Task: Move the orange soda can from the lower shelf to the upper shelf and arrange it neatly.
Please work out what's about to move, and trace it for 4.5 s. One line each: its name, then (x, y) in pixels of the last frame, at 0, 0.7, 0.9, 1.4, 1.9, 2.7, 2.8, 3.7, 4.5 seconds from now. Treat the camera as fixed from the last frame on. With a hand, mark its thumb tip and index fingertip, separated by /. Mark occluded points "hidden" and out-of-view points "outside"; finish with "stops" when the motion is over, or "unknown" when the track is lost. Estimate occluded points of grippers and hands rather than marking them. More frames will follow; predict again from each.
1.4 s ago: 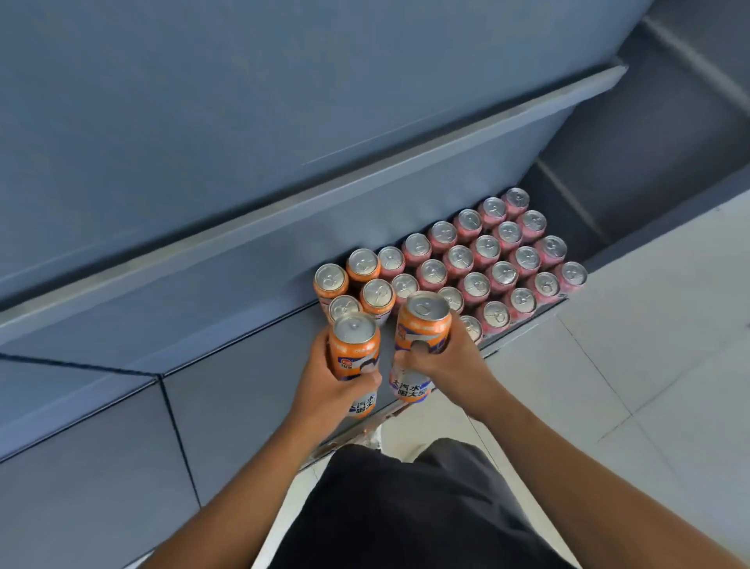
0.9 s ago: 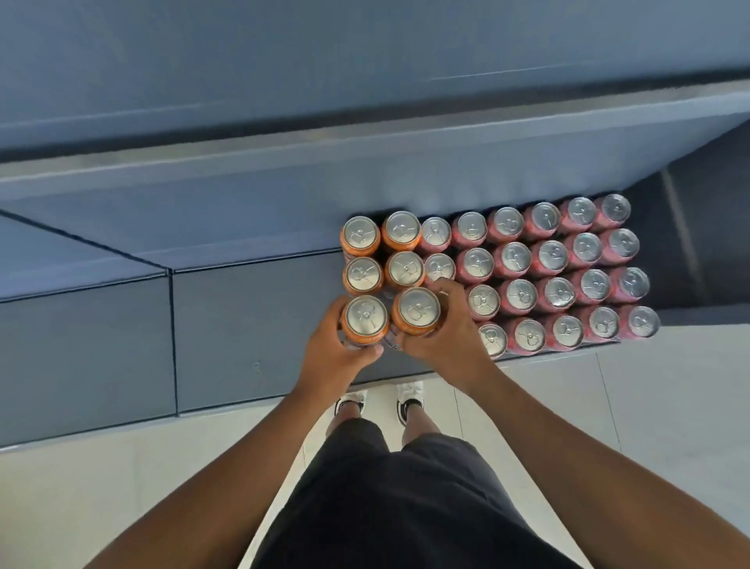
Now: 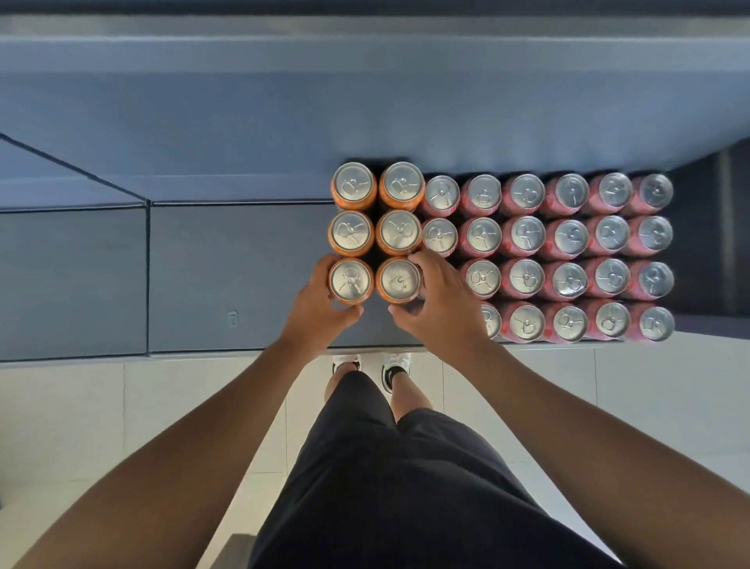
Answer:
left hand: (365, 306)/(349, 262) (293, 324)/(271, 269) (225, 351)/(195, 298) outside outside outside outside outside outside
right hand: (393, 309)/(410, 264) (351, 301)/(341, 252) (273, 326)/(267, 272) outside outside outside outside outside outside

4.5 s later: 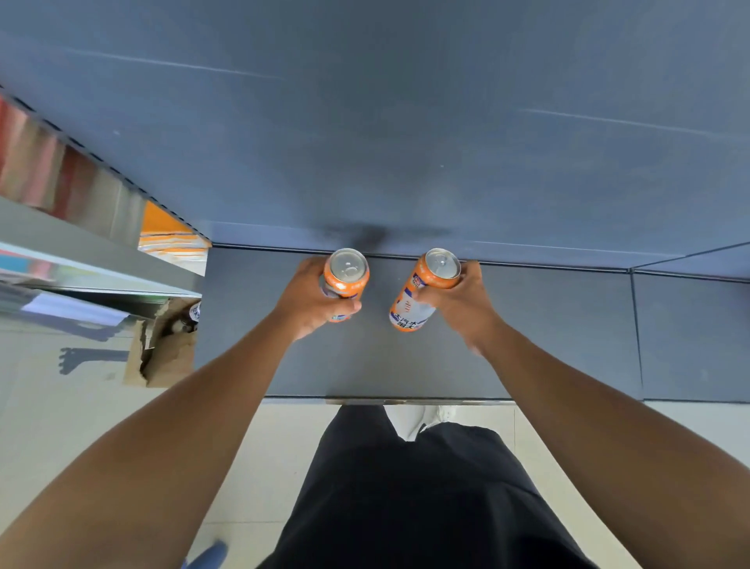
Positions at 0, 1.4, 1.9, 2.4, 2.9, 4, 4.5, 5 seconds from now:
tall orange soda can: (343, 282) (692, 391) outside outside outside outside outside outside
tall orange soda can: (424, 290) outside outside outside outside outside outside outside
left hand: (360, 309)/(351, 277) outside/(748, 365) outside outside outside outside outside outside
right hand: (412, 291)/(441, 270) outside outside outside outside outside outside outside

